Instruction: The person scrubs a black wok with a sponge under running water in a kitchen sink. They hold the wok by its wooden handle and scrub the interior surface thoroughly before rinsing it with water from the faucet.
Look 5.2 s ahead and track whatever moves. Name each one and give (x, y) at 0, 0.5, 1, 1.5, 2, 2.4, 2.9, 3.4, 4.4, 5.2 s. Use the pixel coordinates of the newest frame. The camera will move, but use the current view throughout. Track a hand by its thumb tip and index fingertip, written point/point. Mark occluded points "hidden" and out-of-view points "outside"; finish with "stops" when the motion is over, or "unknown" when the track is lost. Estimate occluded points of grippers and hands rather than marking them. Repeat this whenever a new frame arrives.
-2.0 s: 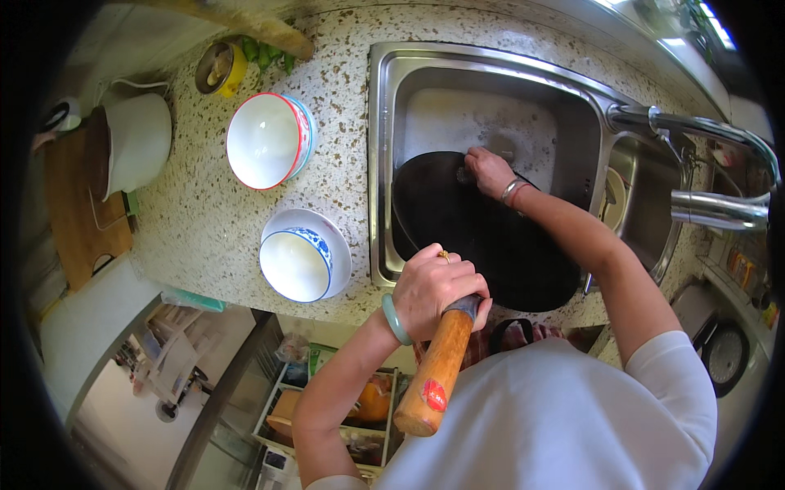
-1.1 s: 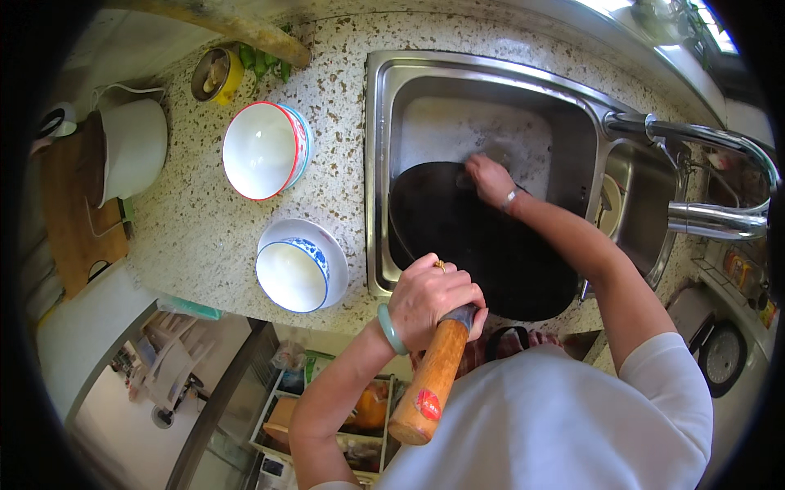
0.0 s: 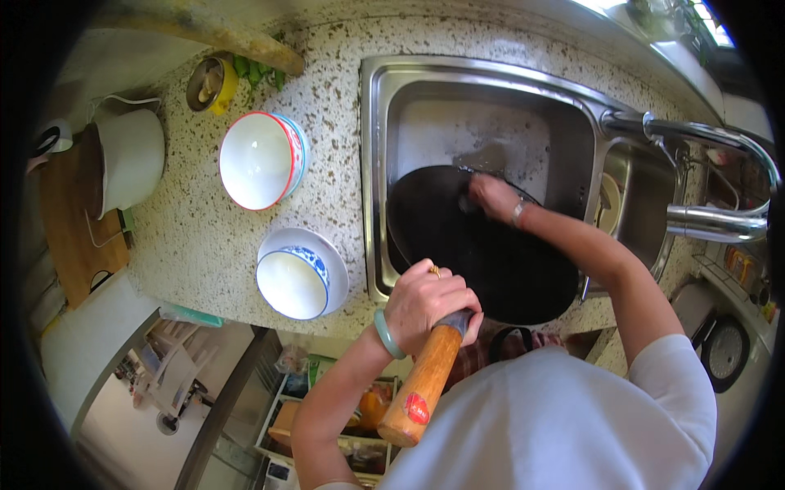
steel wool scrubber: (467, 200) (462, 201) (469, 204) (470, 207) (476, 141) (496, 180) (488, 192) (495, 198) (515, 212) (463, 188)
right hand: (478, 195)/(477, 194) (471, 199)/(472, 198) (479, 203)/(479, 201) (478, 207)/(478, 205) (491, 143)/(479, 129) (509, 191)/(501, 177) (501, 201)/(497, 198) (508, 204)/(507, 201) (525, 219)/(522, 216) (477, 193)/(477, 190)

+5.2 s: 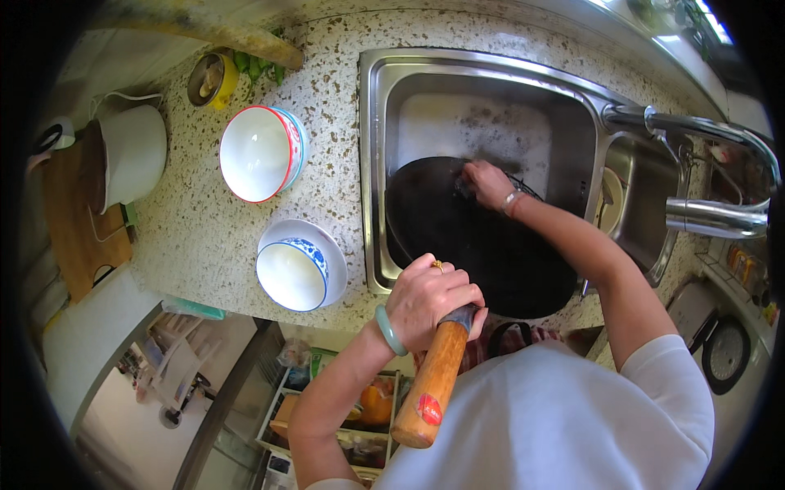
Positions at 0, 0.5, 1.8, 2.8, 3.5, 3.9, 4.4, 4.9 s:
steel wool scrubber: (462, 183) (466, 179) (479, 184) (485, 181) (512, 204) stops
right hand: (477, 188)/(476, 185) (479, 187)/(478, 180) (491, 193)/(485, 188) (495, 195)/(491, 189) (521, 218)/(517, 213) (522, 221)/(515, 215) (519, 215)/(521, 211) (524, 215)/(523, 213)

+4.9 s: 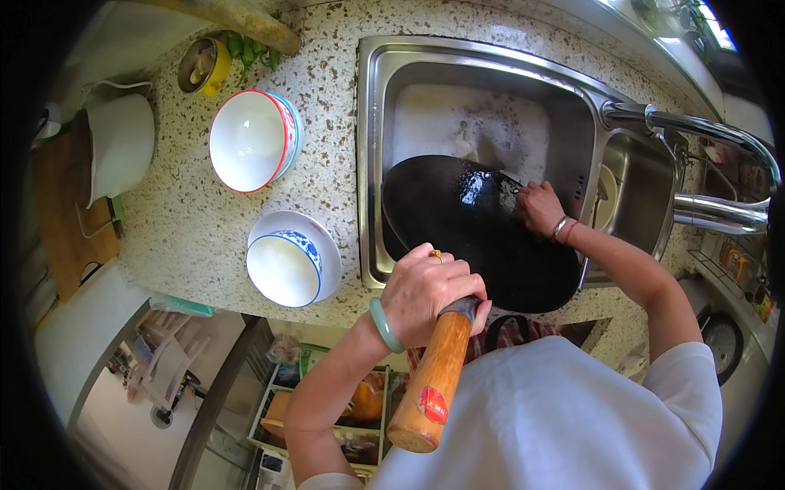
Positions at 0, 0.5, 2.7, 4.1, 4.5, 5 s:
steel wool scrubber: (512, 200) (514, 200) (480, 174) (494, 180) (496, 159) (500, 131)
right hand: (522, 210)/(521, 207) (523, 210)/(523, 205) (494, 182)/(494, 176) (505, 184)/(503, 180) (507, 176)/(506, 169) (504, 152)/(498, 144)

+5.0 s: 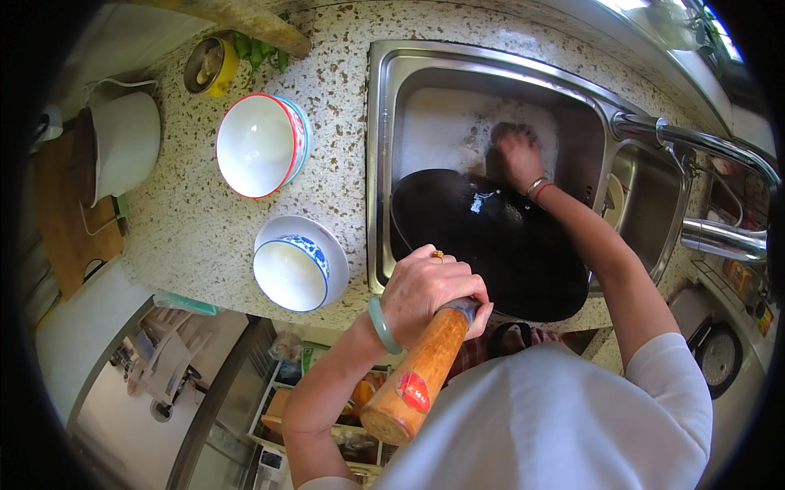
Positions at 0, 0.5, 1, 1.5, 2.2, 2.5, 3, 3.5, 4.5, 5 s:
steel wool scrubber: (507, 136) (503, 205) (507, 202) (508, 189) (513, 191) (510, 186) (501, 172) (498, 174) (484, 181) (478, 180)
left hand: (474, 303)/(472, 306) (472, 304)/(472, 306) (477, 306)/(475, 309) (483, 311)/(481, 313) (485, 313)/(481, 313) (490, 314)/(485, 313) (489, 314)/(484, 313) (489, 313)/(484, 312) stops
right hand: (509, 157)/(504, 149) (513, 211)/(511, 206) (515, 205)/(514, 204) (514, 200)/(514, 197) (518, 200)/(518, 196) (517, 194)/(517, 187) (511, 182)/(512, 179) (509, 184)/(509, 178) (497, 193)/(495, 188) (494, 191)/(492, 186)

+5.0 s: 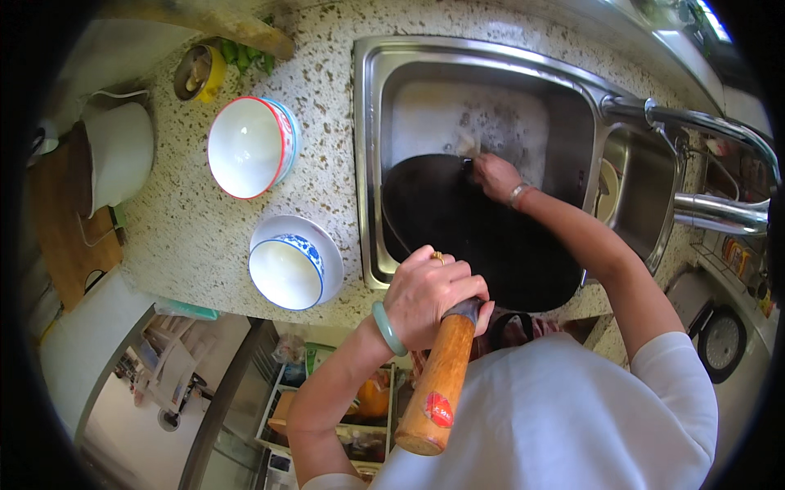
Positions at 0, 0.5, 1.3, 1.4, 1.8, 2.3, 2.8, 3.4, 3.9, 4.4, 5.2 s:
black wok with wooden handle: (480, 234) (480, 233) (478, 233) (480, 232) (479, 231) (479, 231) (480, 229) (490, 232) (563, 257) (599, 229) (458, 205)
steel wool scrubber: (470, 171) (469, 173) (478, 190) (457, 178) (476, 194) (468, 189) (507, 138) (508, 145) (557, 126) (569, 106) (517, 129)
left hand: (478, 301)/(474, 301) (476, 299)/(474, 299) (475, 299)/(473, 299) (476, 302)/(474, 301) (476, 301)/(474, 300) (481, 300)/(471, 299) (475, 305)/(473, 304) (478, 304)/(476, 303) (576, 272)/(557, 275) (576, 184)/(540, 196) (263, 246)/(307, 248)
right hand: (487, 182)/(484, 177) (483, 180)/(481, 175) (488, 194)/(486, 190) (468, 181)/(467, 178) (485, 200)/(483, 197) (478, 193)/(478, 191) (512, 149)/(505, 138) (516, 154)/(512, 147) (563, 125)/(560, 118) (571, 93)/(568, 82) (507, 140)/(500, 132)

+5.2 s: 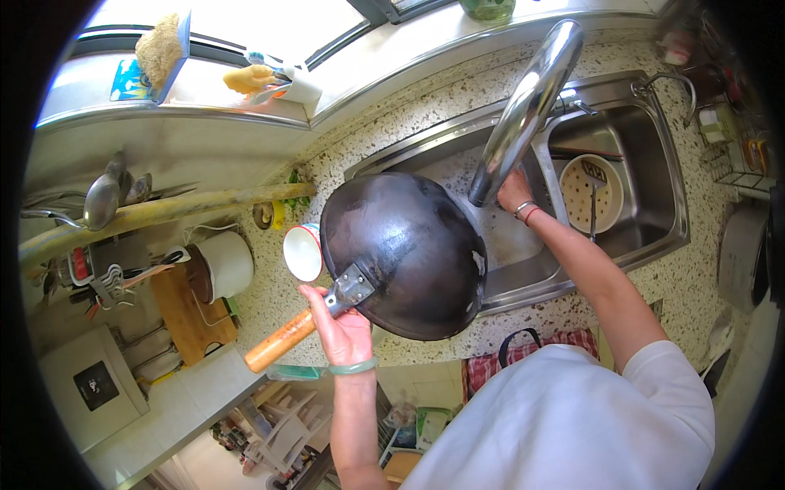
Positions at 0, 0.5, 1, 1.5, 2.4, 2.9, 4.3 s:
black wok with wooden handle: (402, 256) (423, 247) (421, 244) (433, 251) stops
steel wool scrubber: (503, 171) (501, 186) (424, 256) (412, 270) (440, 225) (436, 240) (465, 205)
left hand: (299, 291)/(321, 292) (342, 300)/(356, 280) (353, 287)/(373, 265) (392, 274)/(411, 259) (406, 262)/(420, 253) (406, 259)/(421, 249) (386, 273)/(404, 258)
right hand: (500, 184)/(492, 181) (504, 198)/(499, 184) (441, 256)/(436, 240) (429, 261)/(428, 257) (447, 218)/(450, 219) (447, 236)/(450, 235) (467, 211)/(473, 212)

